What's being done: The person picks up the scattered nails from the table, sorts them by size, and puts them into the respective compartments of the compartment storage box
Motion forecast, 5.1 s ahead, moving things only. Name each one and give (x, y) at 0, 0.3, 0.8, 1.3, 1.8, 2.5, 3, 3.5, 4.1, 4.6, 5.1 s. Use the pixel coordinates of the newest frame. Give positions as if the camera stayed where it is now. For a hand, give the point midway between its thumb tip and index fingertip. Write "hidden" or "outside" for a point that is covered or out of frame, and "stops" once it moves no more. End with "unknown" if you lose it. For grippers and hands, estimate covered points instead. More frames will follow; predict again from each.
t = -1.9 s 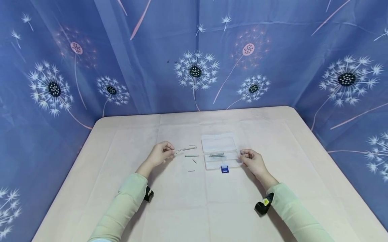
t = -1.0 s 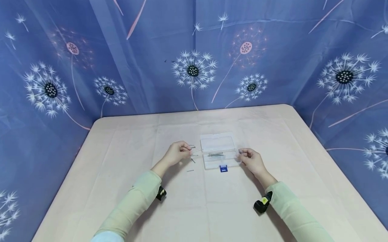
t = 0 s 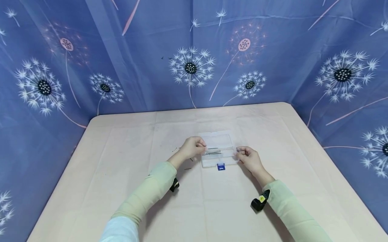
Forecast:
long metal nail: (189, 154) (189, 154) (189, 154) (189, 154) (189, 154) (189, 154) (189, 154) (187, 155) (186, 146) (193, 145) (205, 147)
left hand: (208, 148) (212, 148) (215, 148) (210, 147) (199, 148) (188, 152) (185, 155) (183, 155) (183, 146) (189, 145) (200, 146)

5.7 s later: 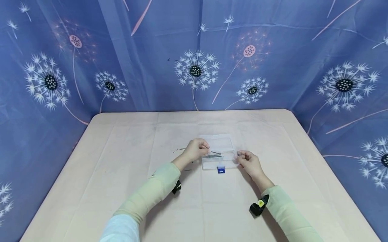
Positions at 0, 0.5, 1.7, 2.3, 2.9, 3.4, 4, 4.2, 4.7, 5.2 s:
long metal nail: (184, 149) (184, 149) (184, 149) (184, 149) (190, 148) (191, 149) (197, 144) (201, 144) (211, 147) (217, 150)
left hand: (211, 150) (214, 151) (193, 145) (189, 149) (188, 148) (190, 147) (196, 146) (199, 146) (209, 148) (215, 151)

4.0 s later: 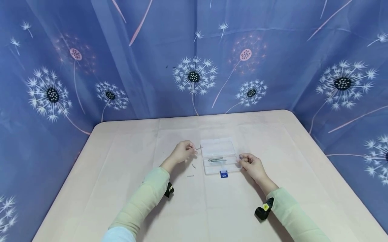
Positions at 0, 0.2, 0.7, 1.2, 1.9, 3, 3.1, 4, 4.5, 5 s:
long metal nail: (198, 149) (202, 149) (211, 151) (218, 153) (217, 157) hidden hidden hidden hidden hidden
short metal nail: (190, 176) (190, 176) (190, 176) (190, 176) (190, 176) (190, 176) (190, 176) (190, 176) (194, 172) (205, 165)
left hand: (197, 150) (200, 151) (210, 152) (216, 154) (214, 154) (192, 174) (190, 176) (190, 175) (193, 175) (203, 166)

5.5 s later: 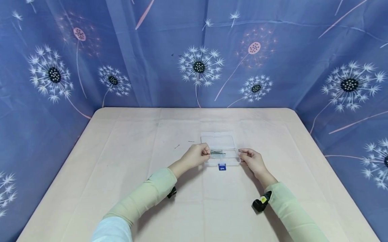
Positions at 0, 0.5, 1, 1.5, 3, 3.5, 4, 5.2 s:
short metal nail: (193, 158) (193, 158) (193, 158) (193, 158) (203, 152) (212, 156) (213, 162) hidden
left hand: (211, 156) (207, 155) (198, 157) (195, 158) (203, 152) (213, 155) (211, 153) (182, 146)

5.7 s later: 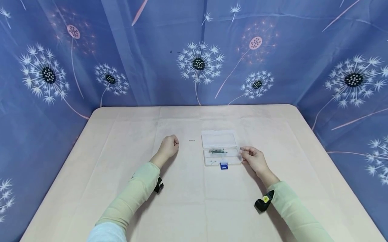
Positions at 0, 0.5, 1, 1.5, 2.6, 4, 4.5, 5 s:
short metal nail: (177, 145) (176, 146) (176, 146) (174, 145) (177, 146) (212, 155) (214, 160) hidden
left hand: (179, 145) (178, 144) (177, 144) (175, 144) (178, 146) (214, 153) (216, 151) (202, 137)

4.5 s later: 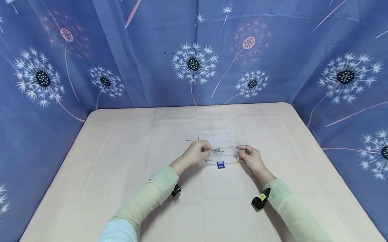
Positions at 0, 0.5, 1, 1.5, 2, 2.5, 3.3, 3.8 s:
short metal nail: (189, 141) (189, 141) (189, 141) (188, 141) (189, 141) (193, 143) (207, 150) (210, 157)
left hand: (212, 151) (198, 137) (191, 138) (189, 141) (189, 140) (191, 142) (207, 150) (210, 154)

